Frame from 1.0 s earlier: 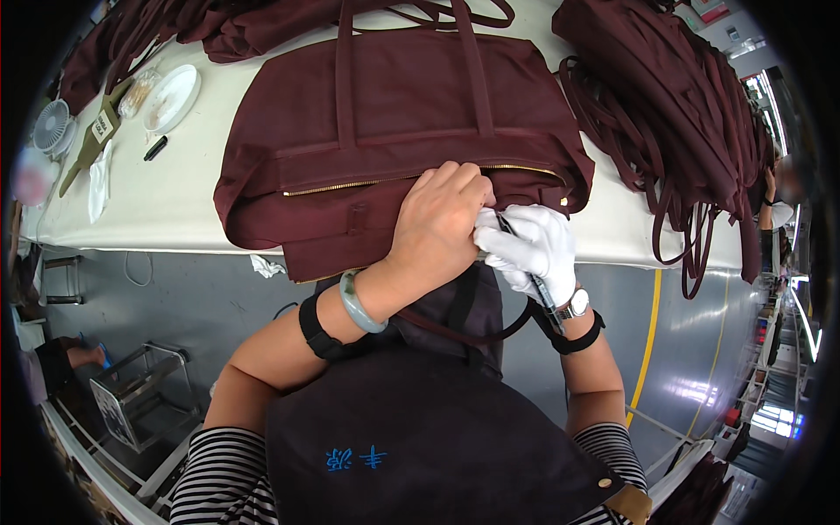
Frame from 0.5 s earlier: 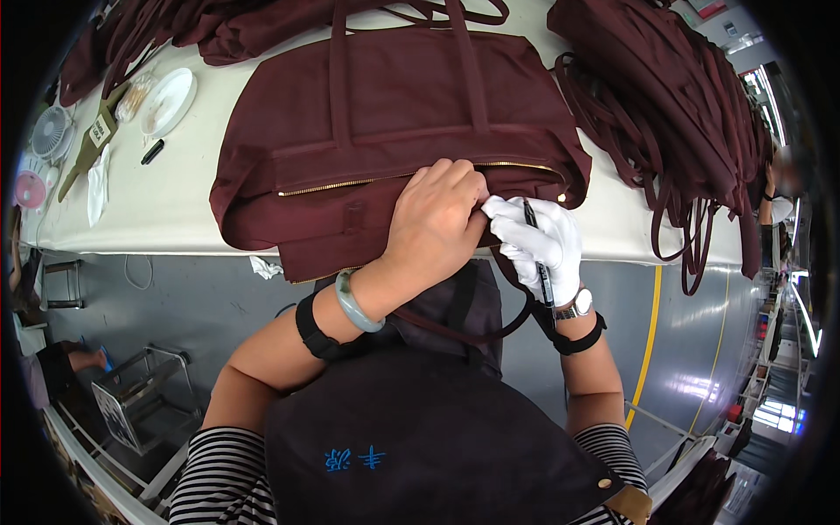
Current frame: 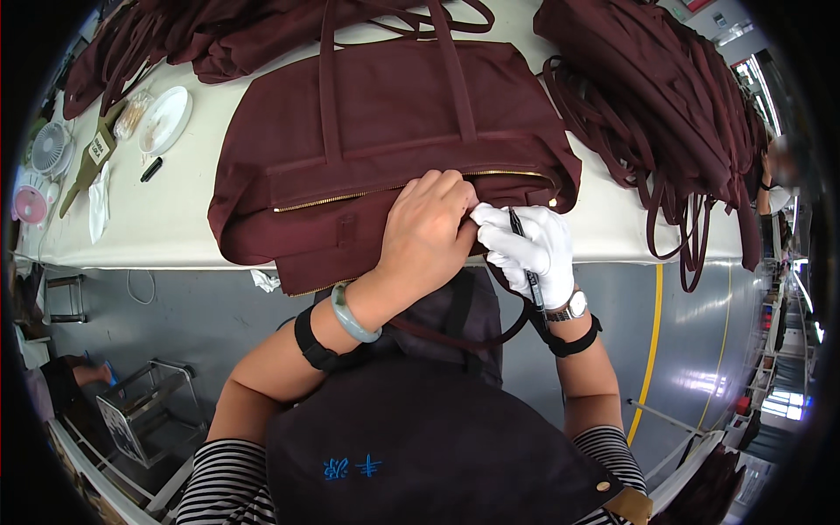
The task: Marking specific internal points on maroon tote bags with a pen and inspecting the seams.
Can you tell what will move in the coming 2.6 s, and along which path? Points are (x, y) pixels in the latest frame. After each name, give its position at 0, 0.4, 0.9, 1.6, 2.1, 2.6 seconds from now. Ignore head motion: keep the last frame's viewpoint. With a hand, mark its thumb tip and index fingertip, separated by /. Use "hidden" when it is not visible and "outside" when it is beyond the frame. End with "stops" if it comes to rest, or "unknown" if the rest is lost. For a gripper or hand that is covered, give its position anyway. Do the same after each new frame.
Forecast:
black marker pen: (529, 266) (541, 265) (530, 248) (525, 249) (526, 249) (513, 239)
left hand: (471, 219)/(466, 211) (475, 220)/(467, 213) (468, 219)/(467, 202) (461, 215)/(467, 203) (463, 213)/(468, 202) (468, 202)/(463, 208)
right hand: (494, 244)/(485, 228) (502, 239)/(499, 221) (489, 218)/(503, 211) (488, 217)/(502, 210) (485, 216)/(504, 206) (476, 214)/(504, 201)

